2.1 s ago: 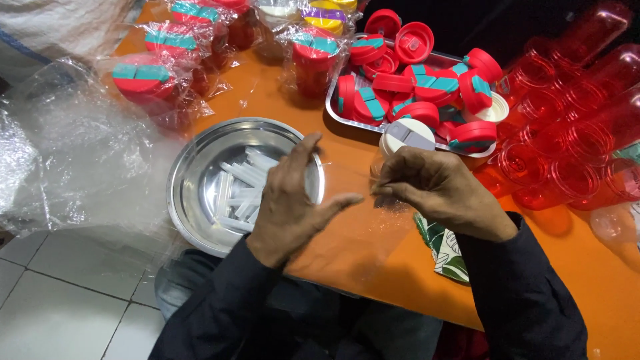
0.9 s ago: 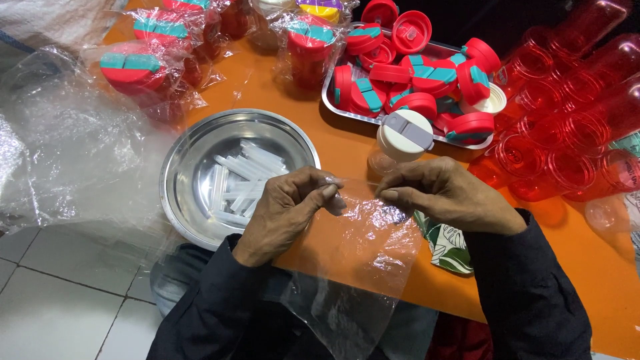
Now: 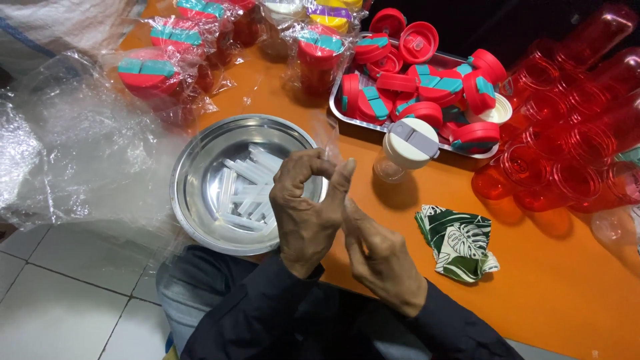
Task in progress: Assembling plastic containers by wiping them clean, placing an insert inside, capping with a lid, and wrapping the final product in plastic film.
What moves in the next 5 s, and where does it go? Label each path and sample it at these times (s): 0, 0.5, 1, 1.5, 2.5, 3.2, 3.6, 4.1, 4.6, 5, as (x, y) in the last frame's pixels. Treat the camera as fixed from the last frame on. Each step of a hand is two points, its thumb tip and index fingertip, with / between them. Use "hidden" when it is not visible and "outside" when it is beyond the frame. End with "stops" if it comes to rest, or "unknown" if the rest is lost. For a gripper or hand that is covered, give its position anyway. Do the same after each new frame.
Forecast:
clear tumbler with white and grey lid: (405, 151) (405, 151) (405, 151) (407, 148) (472, 135) (426, 151) (420, 153) (417, 159) (395, 167) (423, 155)
clear plastic bag: (332, 185) (365, 204) (380, 230) (367, 214) (395, 222) (383, 223) (386, 214) (389, 205) (388, 189) (406, 169)
left hand: (347, 166)/(336, 179) (364, 188)/(366, 180) (397, 233)/(393, 232) (374, 220)/(372, 222) (427, 201)/(404, 189) (427, 201)/(370, 136) (428, 199)/(382, 155) (429, 190)/(367, 131) (421, 187)/(358, 124) (414, 218)/(373, 132)
right hand: (348, 235)/(345, 196) (385, 235)/(375, 191) (396, 207)/(391, 179) (387, 155)/(421, 113) (456, 122)/(478, 90) (408, 139)/(431, 110) (396, 164)/(424, 114) (397, 179)/(421, 119) (379, 193)/(393, 121) (401, 161)/(421, 108)

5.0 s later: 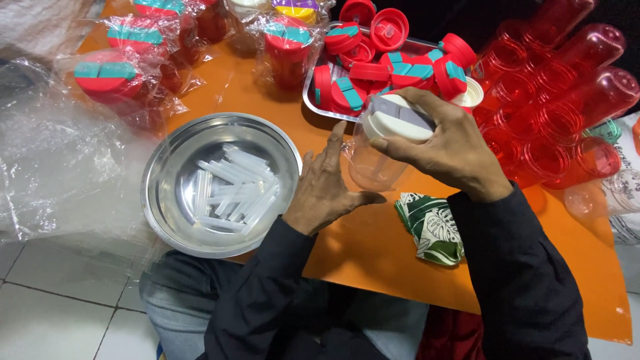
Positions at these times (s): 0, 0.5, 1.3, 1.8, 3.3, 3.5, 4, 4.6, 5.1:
clear tumbler with white and grey lid: (390, 139) (371, 146) (365, 175) (360, 173) stops
clear plastic bag: (378, 155) (368, 154) (364, 180) (363, 174) (366, 160) (365, 156) (369, 154) (352, 156) (353, 158)
left hand: (390, 203)/(344, 120) (393, 181)/(340, 109) (380, 189)/(348, 144) (368, 165)/(340, 153) (340, 130)/(333, 121) (334, 121)/(333, 117) (351, 120)/(336, 112) (343, 124)/(342, 106) (345, 125)/(347, 105)
right hand: (371, 147)/(389, 91) (348, 169)/(371, 103) (380, 157)/(380, 161) (392, 145)/(390, 149) (414, 129)/(426, 123) (417, 125)/(425, 122) (434, 111)/(439, 112) (357, 162)/(377, 146) (363, 169)/(368, 145)

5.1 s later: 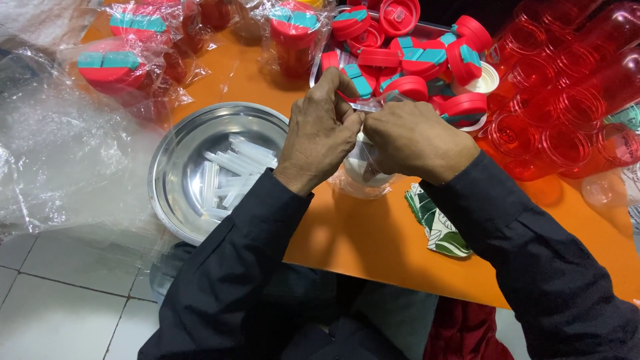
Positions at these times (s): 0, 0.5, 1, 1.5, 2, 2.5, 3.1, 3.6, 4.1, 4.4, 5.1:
clear plastic bag: (363, 152) (364, 151) (377, 154) (379, 154) (380, 153) (381, 153) (380, 149) (377, 152) (374, 154) (372, 155) (368, 164)
left hand: (355, 118)/(357, 96) (358, 118)/(358, 99) (363, 168)/(384, 112) (348, 146)/(346, 137) (345, 150)/(347, 140) (350, 146)/(340, 140) (357, 183)/(348, 90) (375, 173)/(371, 108) (370, 157)/(369, 112) (367, 154)/(370, 116) (364, 150)/(371, 136)
right hand: (373, 163)/(378, 138) (385, 158)/(381, 140) (445, 175)/(411, 131) (436, 158)/(429, 152) (428, 176)/(410, 142) (442, 150)/(436, 142) (437, 186)/(472, 65) (376, 174)/(414, 91) (386, 158)/(401, 107) (384, 161)/(394, 118) (388, 152)/(388, 138)

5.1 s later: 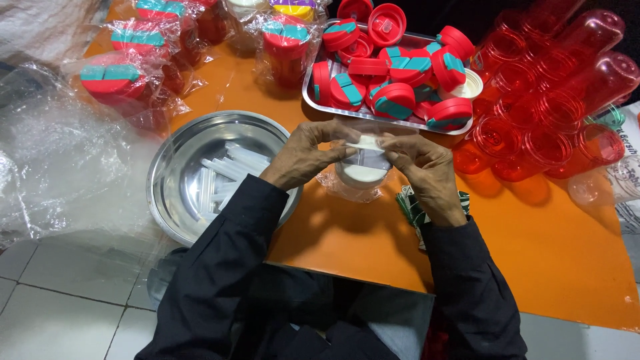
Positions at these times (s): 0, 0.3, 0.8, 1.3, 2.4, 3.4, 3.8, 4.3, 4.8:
left hand: (357, 151)/(363, 138) (350, 153)/(357, 150) (360, 121)/(338, 159) (365, 182)/(348, 158) (362, 188)/(359, 145) (358, 190)/(365, 140) (358, 190)/(366, 136) (359, 189)/(364, 133) (342, 156)/(342, 108)
right hand: (380, 153)/(379, 140) (383, 157)/(381, 156) (384, 159)/(389, 170) (385, 158)/(392, 171) (382, 159)/(386, 173) (381, 183)/(383, 185) (380, 188)/(382, 186) (352, 188)/(365, 121) (343, 170)/(381, 137)

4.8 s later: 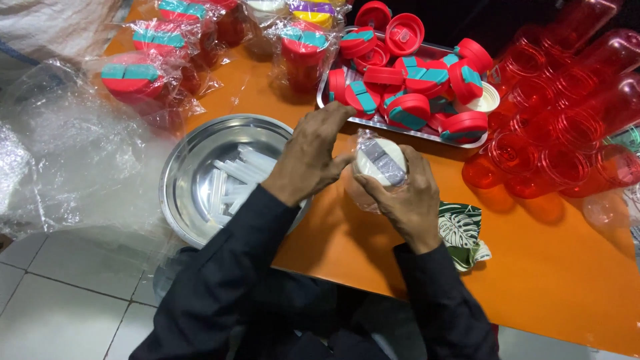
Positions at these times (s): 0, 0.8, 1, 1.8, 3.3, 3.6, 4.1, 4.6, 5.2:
clear tumbler with white and grey lid: (377, 170) (366, 169) (366, 172) (355, 168) (317, 118) (239, 36) (211, 31) (226, 42) (228, 36)
clear plastic bag: (376, 170) (365, 170) (364, 174) (354, 170) (313, 115) (235, 35) (210, 30) (224, 41) (227, 35)
left hand: (357, 164)/(359, 117) (376, 200)/(373, 122) (374, 200)/(377, 126) (358, 190)/(357, 140) (306, 116)/(307, 71) (210, 17)/outside (211, 35)/(181, 8) (232, 64)/(223, 34) (241, 59)/(230, 28)
right hand: (357, 178)/(397, 147) (365, 210)/(402, 162) (361, 205)/(361, 135) (350, 193)/(368, 144) (314, 141)/(327, 84) (237, 66)/(245, 0) (213, 52)/(214, 2) (244, 65)/(228, 21) (247, 59)/(237, 23)

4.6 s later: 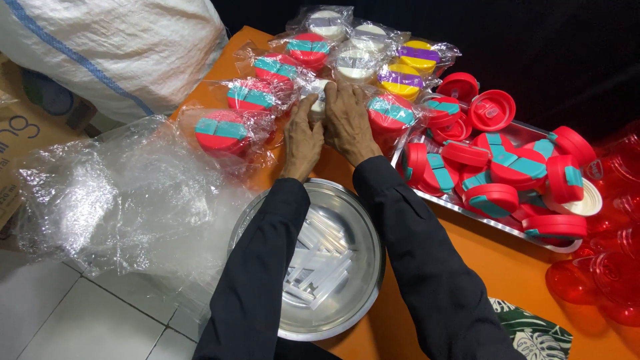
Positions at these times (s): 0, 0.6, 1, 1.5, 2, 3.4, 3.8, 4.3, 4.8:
clear tumbler with white and grey lid: (318, 103) (321, 97) (323, 97) (326, 101) (329, 103) (330, 101) (331, 101) (333, 104) (339, 109)
clear plastic bag: (317, 102) (320, 96) (322, 96) (324, 102) (327, 104) (328, 102) (329, 101) (331, 106) (339, 111)
wrapped red tumbler with red and teal lid: (277, 72) (277, 72) (277, 72) (278, 75) (288, 81) (300, 84) (301, 85) (300, 94) (300, 94)
left hand: (319, 124)/(317, 95) (329, 120)/(325, 91) (329, 110)/(317, 85) (278, 63)/(249, 41) (290, 72)/(276, 61) (306, 61)/(298, 44) (305, 63)/(294, 40) (283, 61)/(290, 49) (290, 61)/(306, 43)
right hand: (330, 124)/(326, 86) (335, 120)/(333, 85) (339, 117)/(336, 85) (330, 116)/(342, 90) (333, 122)/(342, 87) (335, 123)/(343, 85) (334, 127)/(344, 86) (333, 140)/(339, 76) (366, 113)/(384, 70)

